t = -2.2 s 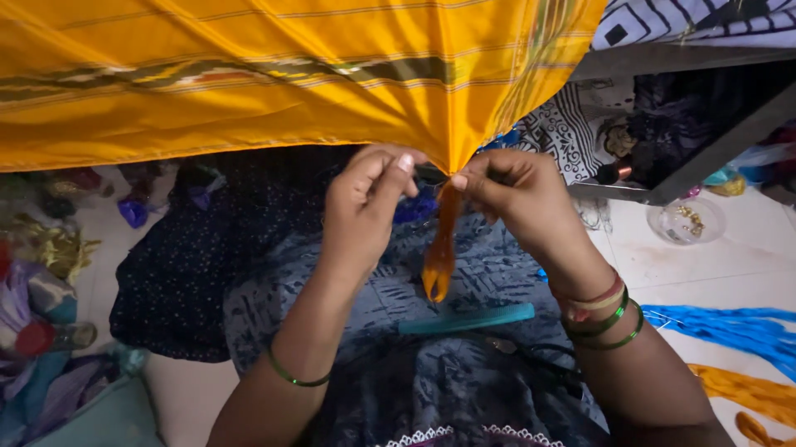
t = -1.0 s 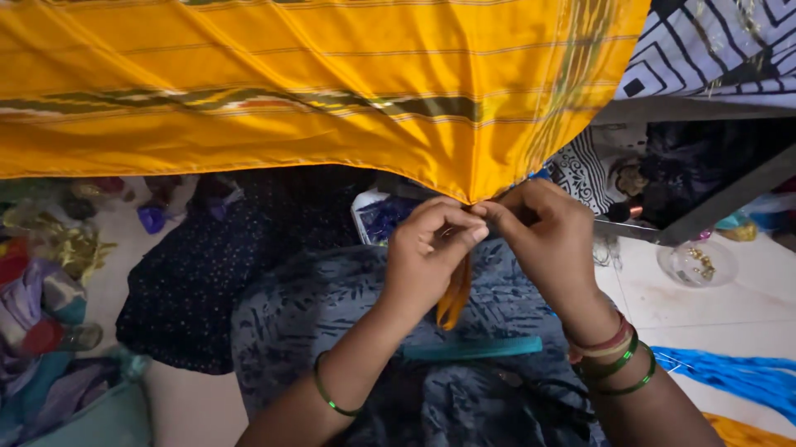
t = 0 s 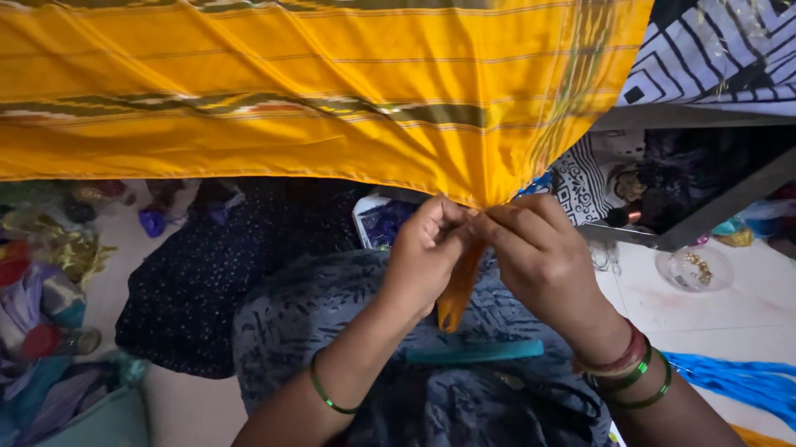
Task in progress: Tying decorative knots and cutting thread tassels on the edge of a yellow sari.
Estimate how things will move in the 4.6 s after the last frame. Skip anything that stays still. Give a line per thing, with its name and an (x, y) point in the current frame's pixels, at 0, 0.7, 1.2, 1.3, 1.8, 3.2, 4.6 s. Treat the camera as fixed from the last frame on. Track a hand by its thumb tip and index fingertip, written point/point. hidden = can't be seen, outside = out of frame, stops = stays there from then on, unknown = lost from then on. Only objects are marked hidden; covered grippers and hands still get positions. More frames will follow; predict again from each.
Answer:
yellow sari: (352, 91) (395, 92) (398, 97) (397, 98) (391, 99) (346, 81) (375, 117)
orange thread bundle: (459, 286) (471, 292) (471, 305) (474, 294) (469, 280) (464, 279) (477, 287)
left hand: (478, 226)/(473, 224) (493, 236)/(490, 231) (501, 258)/(501, 241) (494, 249)/(491, 234) (476, 225)/(473, 220) (480, 219)/(475, 218) (470, 210)/(463, 212)
right hand: (500, 239)/(477, 214) (523, 218)/(521, 210) (506, 235)/(507, 233) (508, 231)/(512, 225) (528, 227)/(517, 215) (498, 219)/(505, 178) (526, 225)/(535, 229)

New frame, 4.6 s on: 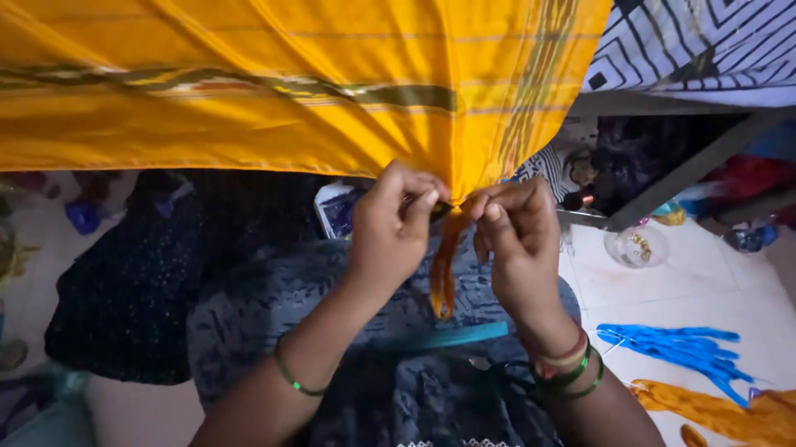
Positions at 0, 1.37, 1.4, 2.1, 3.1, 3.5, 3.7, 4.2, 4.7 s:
yellow sari: (326, 83) (319, 89) (317, 89) (323, 90) (335, 80) (338, 106) (338, 106) (341, 92) (347, 79)
orange thread bundle: (444, 267) (418, 260) (416, 262) (425, 256) (423, 257) (408, 250) (407, 249) (438, 247) (678, 315)
black-handled scissors: (480, 364) (544, 314) (541, 301) (564, 278) (542, 210) (498, 365) (483, 369) stops
left hand: (433, 189)/(427, 191) (429, 175)/(424, 175) (428, 177)/(423, 178) (440, 165)/(448, 151) (439, 184)/(448, 187) (406, 178)/(416, 179) (398, 178)/(409, 178) (426, 174)/(425, 140) (438, 140)/(459, 139)
right hand: (489, 202)/(498, 205) (570, 396)/(573, 380) (568, 388)/(572, 372) (583, 342)/(597, 320) (573, 269)/(590, 245) (552, 386)/(534, 362) (489, 334)/(486, 325) (480, 269)/(482, 254) (718, 309)/(721, 292)

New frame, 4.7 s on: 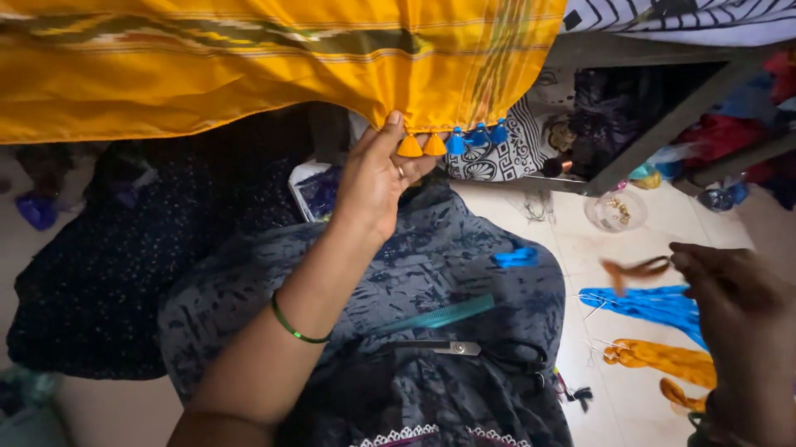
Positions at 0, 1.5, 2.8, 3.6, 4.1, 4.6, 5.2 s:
yellow sari: (292, 56) (273, 47) outside (259, 21) (265, 20) (258, 23) (255, 20)
orange thread bundle: (634, 269) (549, 299) stops
black-handled scissors: (463, 348) (532, 354) (588, 186) (579, 191) (601, 180) (587, 185) (579, 178)
left hand: (394, 117)/(415, 115) (367, 150)/(380, 140) (457, 112)/(472, 105) (467, 119)/(468, 123) (458, 131)/(460, 121) (439, 104)/(447, 107) (445, 114)/(449, 114)
right hand: (671, 262)/(673, 245) (578, 390)/(561, 367) (587, 273)/(619, 223) (574, 269)/(607, 234) (591, 264)/(629, 239) (586, 273)/(625, 224) (578, 263)/(612, 225)

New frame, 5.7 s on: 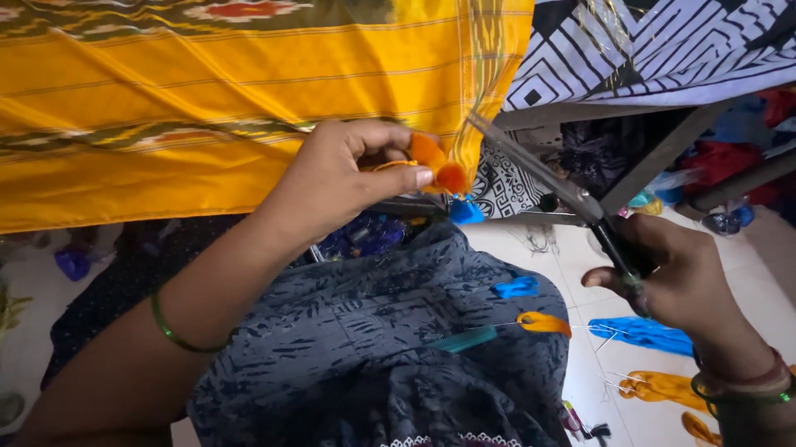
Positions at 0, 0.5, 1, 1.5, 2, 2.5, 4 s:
yellow sari: (274, 99) (270, 100) (272, 103) (278, 104) (275, 105) (275, 112) (278, 119)
black-handled scissors: (585, 204) (532, 217) (520, 206) (519, 206) (525, 208) (580, 212) (461, 364)
left hand: (424, 171)/(427, 158) (415, 163)/(426, 163) (418, 172)/(427, 165) (415, 172)/(426, 162) (417, 173)/(430, 162) (401, 185)/(415, 147) (404, 213)/(400, 195)
right hand: (586, 280)/(609, 246) (543, 293)/(570, 250) (532, 281)/(563, 246) (536, 286)/(569, 246) (541, 285)/(583, 248) (584, 282)/(606, 261) (525, 301)/(522, 291)

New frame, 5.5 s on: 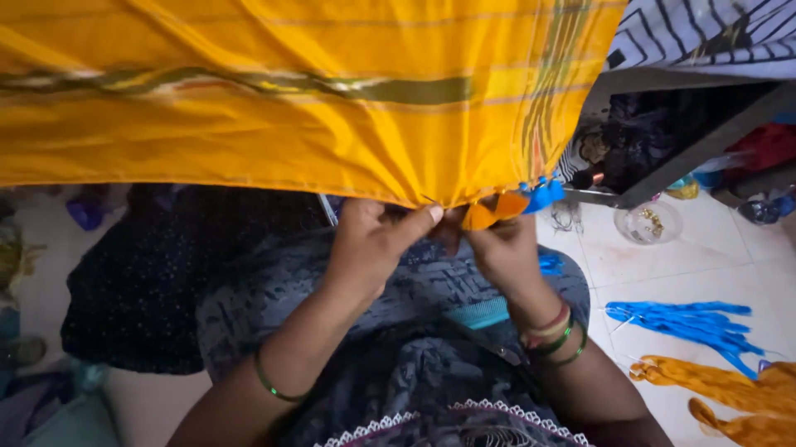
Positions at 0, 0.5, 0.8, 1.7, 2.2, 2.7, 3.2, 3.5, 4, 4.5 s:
yellow sari: (336, 94) (297, 43) (284, 49) (299, 79) (316, 83) (327, 94) (316, 77) (306, 82) (346, 128) (339, 125)
orange thread bundle: hidden hidden hidden (417, 225) (564, 86) (475, 180) (416, 243) (401, 242) (409, 243) (409, 236)
teal comb: (475, 314) (475, 314) (475, 314) (475, 314) (475, 314) (475, 314) (475, 314) (475, 314) (475, 314) (483, 298)
left hand: (436, 215)/(437, 200) (426, 192)/(435, 201) (421, 186)/(434, 194) (429, 190)/(447, 209) (423, 189)/(443, 197) (431, 213)/(438, 197) (421, 204)/(437, 207) (404, 201)/(408, 194) (428, 176)/(426, 149) (425, 168)/(430, 152)
right hand: (457, 220)/(453, 208) (511, 185)/(519, 177) (449, 200)/(446, 202) (485, 153)/(502, 146) unknown

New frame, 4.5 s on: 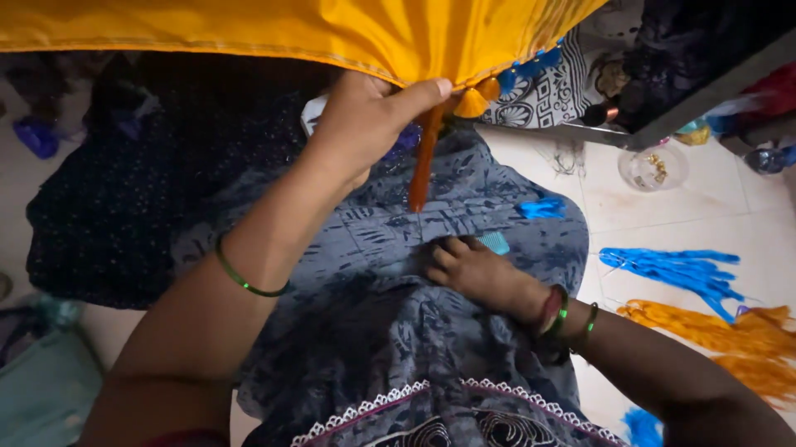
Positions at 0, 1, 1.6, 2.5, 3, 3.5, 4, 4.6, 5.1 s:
yellow sari: (342, 31) (337, 12) (323, 10) outside outside outside outside outside outside
orange thread bundle: (424, 161) (379, 178) (444, 166) (427, 144) (440, 139) (449, 151) (430, 176) hidden hidden
teal comb: (488, 245) (483, 242) (490, 152) (411, 272) stops
left hand: (443, 87)/(448, 69) (441, 86)/(451, 71) (439, 99)/(451, 101) (427, 145)/(444, 156) (442, 98)/(449, 95) (434, 109)/(443, 95) (432, 138)/(452, 134) (408, 120)/(413, 114) (438, 143)/(442, 140)
right hand: (457, 280)/(434, 268) (533, 237)/(504, 219) (559, 144)/(526, 125) (477, 132)/(462, 124) (457, 139)/(433, 147) (461, 167)/(438, 184) (427, 208)/(410, 223) (435, 117)/(423, 119) (454, 120)/(440, 112)

